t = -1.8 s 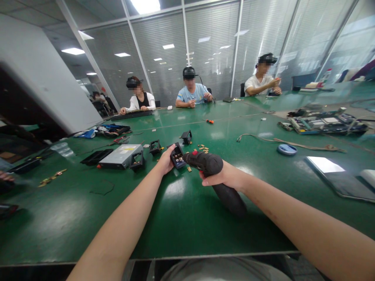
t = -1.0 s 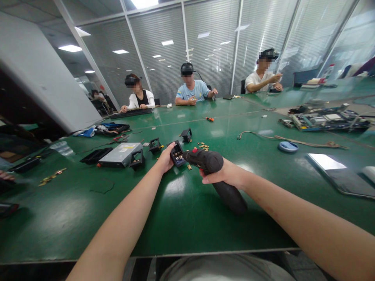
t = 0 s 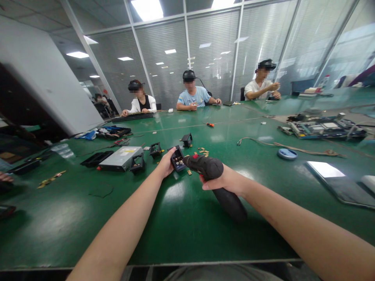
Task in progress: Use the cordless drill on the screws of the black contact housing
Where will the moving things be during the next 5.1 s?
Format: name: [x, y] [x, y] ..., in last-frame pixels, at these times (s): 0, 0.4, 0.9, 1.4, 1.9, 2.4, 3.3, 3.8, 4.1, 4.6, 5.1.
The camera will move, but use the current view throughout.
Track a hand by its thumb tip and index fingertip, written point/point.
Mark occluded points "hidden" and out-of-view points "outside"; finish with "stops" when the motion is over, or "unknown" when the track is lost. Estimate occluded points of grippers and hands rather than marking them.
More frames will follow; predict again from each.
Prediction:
left hand: [176, 148]/[179, 150] [176, 148]/[179, 150] [176, 148]/[179, 150] [177, 147]/[180, 150] [177, 147]/[180, 149] [178, 147]/[180, 149] [177, 147]/[181, 150] [180, 150]/[181, 151] [180, 152]/[180, 151] [179, 157]/[177, 152] [177, 158]/[176, 153]

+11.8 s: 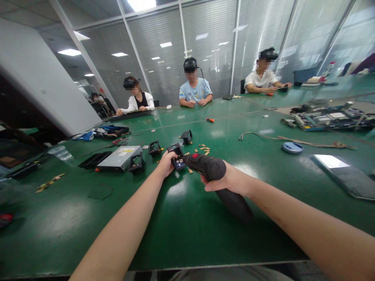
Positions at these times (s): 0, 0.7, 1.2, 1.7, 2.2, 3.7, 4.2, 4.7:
right hand: [204, 193]/[203, 178] [204, 197]/[201, 187] [205, 195]/[203, 181] [204, 195]/[204, 182] [207, 192]/[202, 177] [206, 193]/[204, 180] stops

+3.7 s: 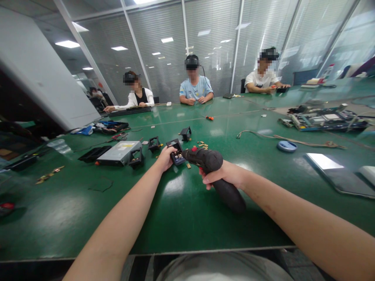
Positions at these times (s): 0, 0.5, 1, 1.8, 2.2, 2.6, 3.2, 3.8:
left hand: [178, 151]/[175, 147] [178, 150]/[174, 147] [178, 150]/[175, 147] [178, 150]/[174, 147] [172, 139]/[179, 145] [169, 138]/[178, 145] [170, 137]/[177, 146] [173, 140]/[178, 145]

